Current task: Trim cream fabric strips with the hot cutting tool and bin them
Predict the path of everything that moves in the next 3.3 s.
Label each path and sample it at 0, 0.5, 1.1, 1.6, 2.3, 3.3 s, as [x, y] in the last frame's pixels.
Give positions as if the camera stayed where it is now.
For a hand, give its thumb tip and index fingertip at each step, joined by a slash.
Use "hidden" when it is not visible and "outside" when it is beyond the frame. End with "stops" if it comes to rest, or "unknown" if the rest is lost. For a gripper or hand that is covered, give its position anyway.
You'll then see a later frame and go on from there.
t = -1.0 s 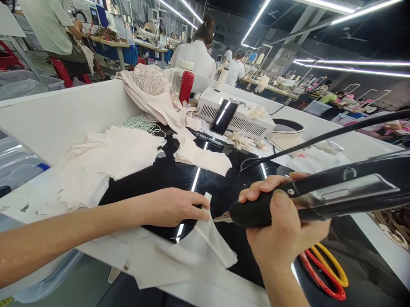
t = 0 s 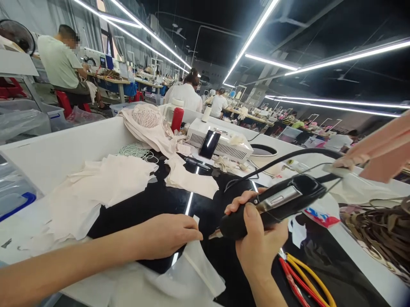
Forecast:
black hot cutting tool: [274, 205] [322, 214] stops
cream fabric piece: [183, 277] [186, 279] [177, 273] [178, 246] [191, 182] [191, 181]
left hand: [185, 237]/[200, 243] [199, 249]/[201, 255] [201, 241]/[194, 243] [182, 210]/[183, 203] [182, 169]/[180, 171] [131, 167]/[126, 163]
right hand: [242, 198]/[258, 194] [308, 242]/[332, 246] [211, 236]/[209, 224] [175, 224]/[179, 236] [217, 176]/[210, 173] [198, 196]/[192, 192]

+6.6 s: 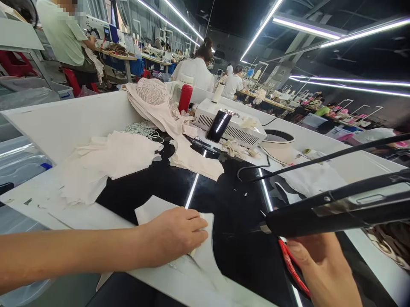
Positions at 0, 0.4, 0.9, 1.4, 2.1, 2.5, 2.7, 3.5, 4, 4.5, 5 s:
black hot cutting tool: [346, 210] [342, 193] [303, 181] [301, 182] [299, 181] [302, 182] [299, 182] [291, 180] [311, 182] [342, 212] [334, 211]
cream fabric piece: [186, 232] [185, 233] [177, 232] [172, 229] [169, 231] [169, 231] [170, 230] [170, 230] [174, 225] [168, 207] [165, 206]
left hand: [195, 233]/[198, 238] [207, 235]/[210, 234] [213, 241]/[210, 233] [212, 237]/[210, 235] [208, 239]/[207, 236] [208, 241]/[207, 235] [210, 237]/[207, 234] [208, 236]/[207, 233] [203, 226]/[205, 223] [209, 237]/[214, 232] [207, 259]/[213, 239]
right hand: [284, 230]/[289, 217] [294, 190]/[323, 171] [270, 181]/[280, 169] [272, 185]/[276, 171] [264, 184]/[274, 170] [268, 185]/[277, 171] [260, 183]/[274, 173] [257, 184]/[267, 170] [270, 182]/[281, 171] [293, 211]/[304, 194] [287, 213]/[295, 193]

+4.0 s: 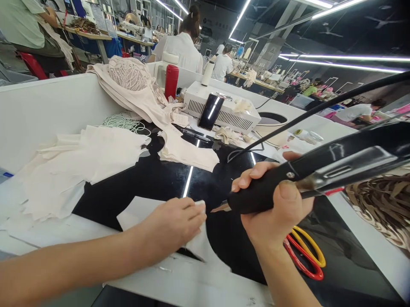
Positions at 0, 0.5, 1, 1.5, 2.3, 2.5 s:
black hot cutting tool: [324, 171] [362, 203] [350, 202] [346, 202] [330, 208] [332, 208]
cream fabric piece: [170, 223] [161, 207] [159, 205] [157, 204] [161, 206] [163, 204]
left hand: [201, 221]/[202, 217] [208, 234]/[213, 227] [208, 253]/[212, 232] [201, 245]/[209, 229] [202, 246]/[208, 229] [205, 246]/[207, 228]
right hand: [274, 174]/[285, 159] [303, 206]/[312, 183] [296, 209]/[300, 183] [295, 209]/[299, 183] [282, 201]/[291, 184] [293, 205]/[296, 187]

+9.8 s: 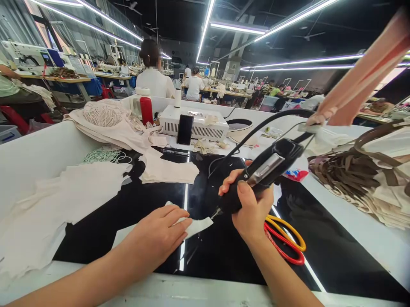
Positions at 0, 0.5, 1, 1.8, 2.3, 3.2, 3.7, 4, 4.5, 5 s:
black hot cutting tool: [261, 173] [257, 175] [259, 174] [245, 174] [252, 174] [250, 180] [257, 180] [256, 175] [252, 174] [238, 168]
cream fabric piece: [163, 229] [160, 225] [158, 222] [160, 222] [159, 222] [157, 219] [157, 219] [159, 237] [176, 248] [172, 244]
left hand: [186, 230]/[191, 226] [199, 231]/[203, 235] [191, 228]/[199, 232] [193, 229]/[200, 230] [192, 229]/[199, 231] [189, 227]/[197, 228] [190, 227]/[197, 229] [184, 219]/[190, 219] [178, 235]/[182, 240] [189, 236]/[194, 211]
right hand: [236, 179]/[246, 169] [231, 182]/[242, 171] [232, 181]/[243, 168] [222, 180]/[233, 166] [228, 178]/[237, 169] [227, 184]/[237, 169] [231, 184]/[241, 170] [229, 181]/[241, 168] [227, 180]/[237, 176] [215, 175]/[222, 174]

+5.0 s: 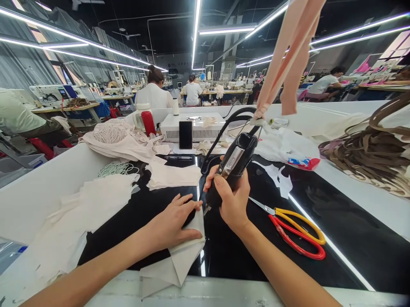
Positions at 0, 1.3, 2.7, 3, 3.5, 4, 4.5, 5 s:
black hot cutting tool: [233, 165] [230, 162] [225, 162] [230, 166] [232, 169] stops
cream fabric piece: [184, 247] [182, 251] [179, 255] stops
left hand: [199, 238]/[202, 212] [196, 240]/[200, 215] [195, 245]/[202, 216] [195, 245]/[202, 217] [195, 245]/[203, 216] [195, 245]/[202, 214] [195, 245]/[198, 224] [196, 245]/[198, 225]
right hand: [212, 174]/[221, 173] [208, 172]/[218, 169] [203, 173]/[214, 172] [206, 176]/[217, 174] [208, 181]/[216, 178] stops

